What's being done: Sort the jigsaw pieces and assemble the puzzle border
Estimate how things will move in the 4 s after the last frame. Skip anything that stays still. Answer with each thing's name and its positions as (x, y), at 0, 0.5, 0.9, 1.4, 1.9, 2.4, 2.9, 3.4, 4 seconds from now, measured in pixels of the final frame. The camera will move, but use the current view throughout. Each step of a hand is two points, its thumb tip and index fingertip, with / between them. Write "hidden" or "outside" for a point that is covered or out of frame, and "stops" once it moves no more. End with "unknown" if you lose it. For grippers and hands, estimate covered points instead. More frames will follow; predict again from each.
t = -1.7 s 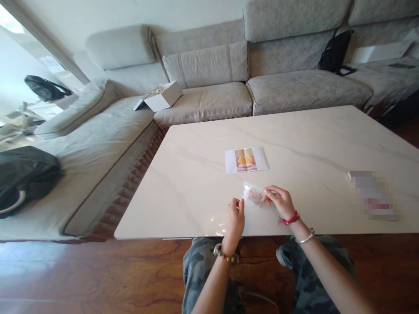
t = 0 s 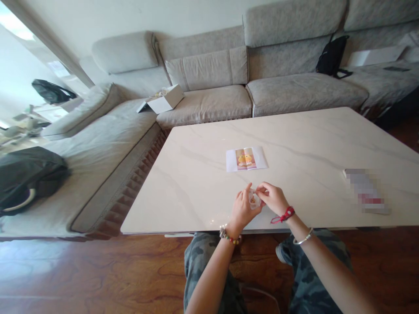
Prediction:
clear plastic zip bag: (253, 200) (256, 203) (252, 195) (238, 188) (242, 183) (245, 183) (245, 183) (211, 178) (188, 181)
pile of small jigsaw pieces: (253, 201) (253, 199) (253, 198) (239, 190) (244, 185) (250, 186) (258, 189) stops
left hand: (261, 204)/(251, 183) (253, 195)/(251, 198) (253, 199)/(248, 187) (232, 195)/(239, 179) (234, 184)/(240, 177) (234, 181)/(241, 175) (231, 183)/(240, 175) (213, 190)/(205, 175) (195, 185)/(179, 181)
right hand: (257, 194)/(257, 194) (258, 192)/(257, 196) (260, 188)/(261, 190) (257, 181)/(255, 180) (264, 184)/(261, 186) (264, 186)/(262, 187) (265, 186)/(262, 185) (263, 190)/(260, 190) (266, 187)/(266, 188)

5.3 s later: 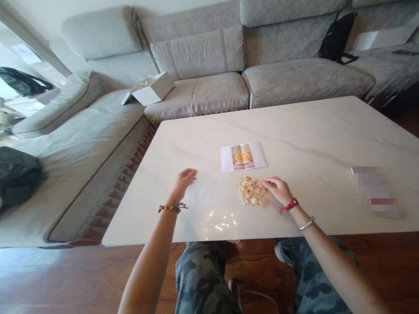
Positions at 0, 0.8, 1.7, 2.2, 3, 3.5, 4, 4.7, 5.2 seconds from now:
clear plastic zip bag: (195, 183) (240, 177) (240, 179) (225, 181) (190, 179) (185, 184) stops
left hand: (198, 172)/(197, 173) (239, 169)/(239, 173) (235, 171)/(234, 174) (220, 172)/(218, 175) (191, 170)/(188, 165) (234, 185)/(234, 182) (236, 184)/(237, 185) (233, 184)/(235, 178) (236, 182)/(238, 180)
right hand: (263, 183)/(261, 183) (242, 169)/(243, 172) (248, 173)/(247, 173) (253, 172)/(249, 173) (265, 189)/(264, 185) (272, 189)/(268, 186) (251, 183)/(248, 183) (269, 181)/(266, 185) (266, 184)/(262, 180)

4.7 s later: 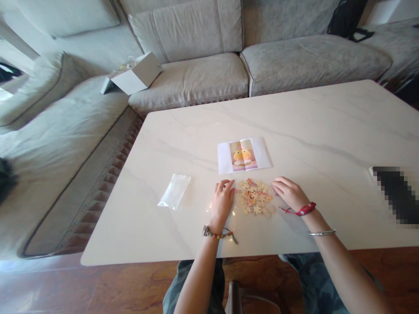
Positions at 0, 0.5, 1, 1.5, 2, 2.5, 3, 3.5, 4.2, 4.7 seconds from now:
left hand: (233, 189)/(235, 181) (236, 186)/(239, 183) (227, 191)/(238, 184) (241, 189)/(242, 188) (235, 185)/(239, 187) (238, 189)/(240, 186) (244, 195)/(246, 193) (233, 187)/(234, 188) (243, 194)/(244, 191) (241, 192)/(240, 192)
right hand: (276, 186)/(271, 189) (271, 188)/(266, 184) (274, 181)/(271, 183) (265, 189)/(263, 190) (270, 188)/(266, 189) (268, 180)/(262, 181) (266, 187)/(261, 186) (276, 183)/(271, 185) (264, 185)/(262, 185) (272, 178)/(272, 181)

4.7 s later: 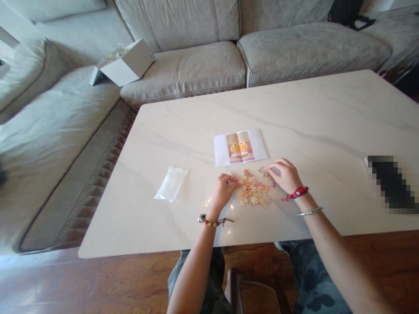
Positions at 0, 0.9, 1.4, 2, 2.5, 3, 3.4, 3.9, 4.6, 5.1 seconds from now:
left hand: (237, 184)/(237, 184) (227, 192)/(228, 190) (230, 188)/(233, 188) (241, 185)/(241, 182) (241, 186)/(239, 186) (225, 180)/(226, 181) (237, 193)/(236, 187) (235, 195)/(235, 192) (234, 189)/(234, 190) (234, 196)/(236, 191)
right hand: (269, 170)/(269, 172) (255, 178)/(256, 181) (269, 178)/(261, 180) (253, 186)/(252, 188) (265, 178)/(262, 182) (261, 188)/(260, 188) (268, 179)/(268, 182) (269, 185)/(264, 186) (257, 187)/(258, 188) (271, 185)/(261, 184)

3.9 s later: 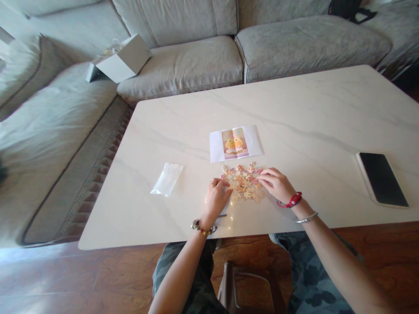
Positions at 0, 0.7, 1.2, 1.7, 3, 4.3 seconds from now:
left hand: (229, 190)/(229, 188) (227, 184)/(227, 185) (228, 191)/(229, 187) (231, 198)/(232, 191) (248, 204)/(248, 199) (226, 192)/(229, 189)
right hand: (261, 180)/(257, 181) (250, 182)/(251, 184) (264, 180)/(255, 180) (260, 196)/(254, 191) (263, 194)/(258, 195) (254, 190)/(252, 189)

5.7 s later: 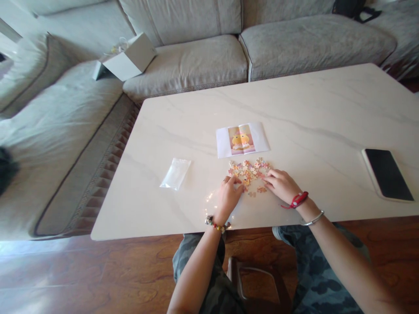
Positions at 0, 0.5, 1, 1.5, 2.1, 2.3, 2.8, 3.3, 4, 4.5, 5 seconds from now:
left hand: (241, 187)/(241, 185) (245, 179)/(246, 178) (255, 184)/(261, 183) (256, 183)/(256, 185) (251, 186)/(254, 185) (254, 188)/(255, 187) (251, 180)/(251, 178) (248, 177)/(247, 172) (233, 180)/(234, 182) (248, 181)/(245, 178) (247, 182)/(245, 177)
right hand: (266, 183)/(263, 184) (265, 180)/(264, 184) (274, 181)/(269, 178) (271, 180)/(265, 179) (259, 174)/(256, 172) (259, 175)/(258, 175) (265, 173)/(261, 171) (255, 171)/(254, 171) (266, 172)/(268, 177) (258, 178)/(256, 177) (259, 173)/(259, 174)

